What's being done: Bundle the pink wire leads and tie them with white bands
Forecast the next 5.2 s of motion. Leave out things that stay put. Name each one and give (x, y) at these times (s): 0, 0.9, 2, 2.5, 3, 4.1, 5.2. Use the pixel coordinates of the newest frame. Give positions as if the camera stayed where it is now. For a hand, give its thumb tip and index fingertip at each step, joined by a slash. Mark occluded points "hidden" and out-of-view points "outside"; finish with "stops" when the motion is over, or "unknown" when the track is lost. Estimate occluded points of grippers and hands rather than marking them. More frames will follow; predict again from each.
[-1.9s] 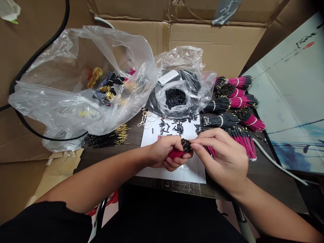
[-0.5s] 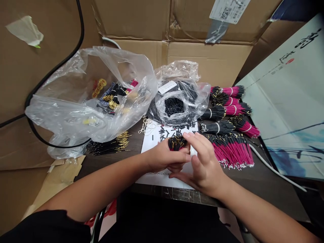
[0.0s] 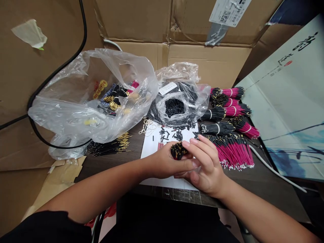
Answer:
left hand: (205, 168)/(184, 164) (202, 166)/(187, 168) (184, 161)/(175, 159) (181, 168)/(183, 162) (181, 165)/(181, 164) (181, 165)/(193, 162) (180, 161)/(188, 162)
right hand: (180, 176)/(183, 174) (183, 179)/(185, 176) (175, 178)/(188, 148) (192, 152)/(192, 145) (187, 144)/(186, 141) (199, 141)/(193, 138) (204, 153)/(192, 154)

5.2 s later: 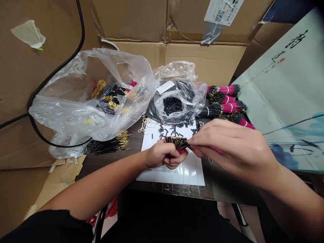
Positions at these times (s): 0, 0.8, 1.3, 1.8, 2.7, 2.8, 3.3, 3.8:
bundle of pink wire leads with black and gold tips: (177, 144) (177, 144) (177, 144) (175, 144) (168, 144) (168, 144) (170, 140) (175, 140)
left hand: (178, 156)/(186, 157) (184, 160)/(180, 157) (181, 159)/(171, 159) (178, 155)/(171, 157) (176, 131)/(173, 138) (176, 131)/(174, 138) (180, 137)/(178, 141) (176, 155)/(187, 146)
right hand: (200, 146)/(189, 148) (192, 143)/(190, 143) (189, 139)/(183, 139) (189, 143)/(182, 140) (172, 175)/(164, 167) (172, 175)/(163, 166) (171, 175)/(163, 165) (203, 165)/(200, 159)

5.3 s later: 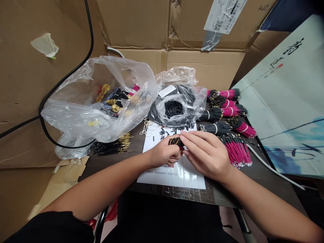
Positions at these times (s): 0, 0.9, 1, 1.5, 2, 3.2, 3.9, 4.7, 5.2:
bundle of pink wire leads with black and gold tips: (176, 143) (178, 148) (179, 148) (175, 141) (170, 135) (177, 143) (181, 152) (182, 153) (179, 149)
left hand: (177, 157)/(180, 148) (182, 159)/(180, 159) (182, 158)/(179, 159) (177, 151)/(185, 145) (175, 145)/(180, 140) (191, 146)/(188, 146) (186, 154)/(190, 149) (182, 155)/(189, 149) (185, 150)/(190, 146)
right hand: (186, 153)/(182, 138) (187, 150)/(187, 147) (187, 150)/(186, 147) (193, 135)/(190, 133) (180, 138)/(180, 141) (195, 149)/(193, 147) (196, 151)/(194, 150) (194, 156)/(190, 152) (187, 166)/(187, 147)

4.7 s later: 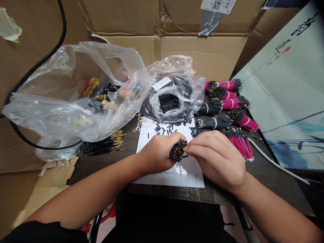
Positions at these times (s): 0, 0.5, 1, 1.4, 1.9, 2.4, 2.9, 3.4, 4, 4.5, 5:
bundle of pink wire leads with black and gold tips: (177, 151) (174, 146) (170, 144) (171, 145) (175, 141) (175, 145) (175, 145) (173, 142) (171, 139) (173, 140) (175, 141)
left hand: (177, 153)/(185, 146) (180, 148)/(185, 143) (180, 146)/(182, 141) (180, 145)/(182, 142) (191, 145)/(187, 147) (196, 153)/(183, 156) (195, 154)/(185, 155) (194, 158)/(177, 154) (192, 145)/(186, 148) (188, 150)/(176, 150) (188, 149)/(178, 150)
right hand: (191, 154)/(185, 150) (182, 165)/(182, 144) (187, 157)/(186, 155) (187, 152)/(186, 155) (207, 137)/(199, 135) (190, 144)/(168, 136) (192, 145)/(168, 135) (188, 155)/(181, 144) (192, 152)/(193, 150) (184, 147)/(178, 146) (182, 146)/(179, 144)

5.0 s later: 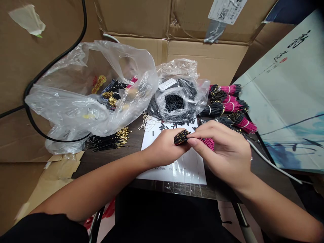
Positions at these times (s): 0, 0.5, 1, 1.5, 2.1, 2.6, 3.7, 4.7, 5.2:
bundle of pink wire leads with black and gold tips: (181, 138) (181, 138) (180, 137) (181, 145) (184, 147) (183, 145) (182, 142) (181, 144) (177, 141)
left hand: (194, 145)/(184, 147) (190, 146)/(184, 147) (194, 144)/(188, 147) (184, 160)/(200, 153) (196, 161)/(203, 156) (191, 154)/(198, 153) (197, 149)/(197, 146) (185, 153)/(181, 154) (181, 135)/(174, 150)
right hand: (191, 141)/(189, 139) (192, 143)/(185, 140) (197, 136)/(195, 121) (187, 140)/(188, 146) (186, 140)/(187, 146) (186, 143)/(187, 145) (206, 140)/(206, 136) (199, 147)/(191, 143) (180, 157)/(181, 128)

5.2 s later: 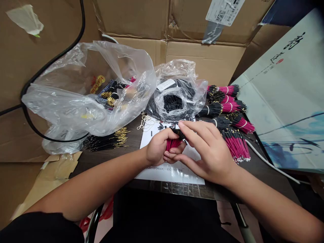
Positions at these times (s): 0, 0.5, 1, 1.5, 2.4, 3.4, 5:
left hand: (179, 135)/(172, 149) (177, 136)/(173, 149) (177, 145)/(174, 152) (176, 144)/(190, 143) (181, 150)/(187, 145) (182, 147)/(185, 141) (191, 147)/(198, 137)
right hand: (178, 157)/(179, 127) (173, 160)/(191, 140) (174, 160)/(203, 145) (186, 142)/(189, 146) (191, 140)/(192, 136) (177, 159)/(177, 153) (181, 164)/(188, 134)

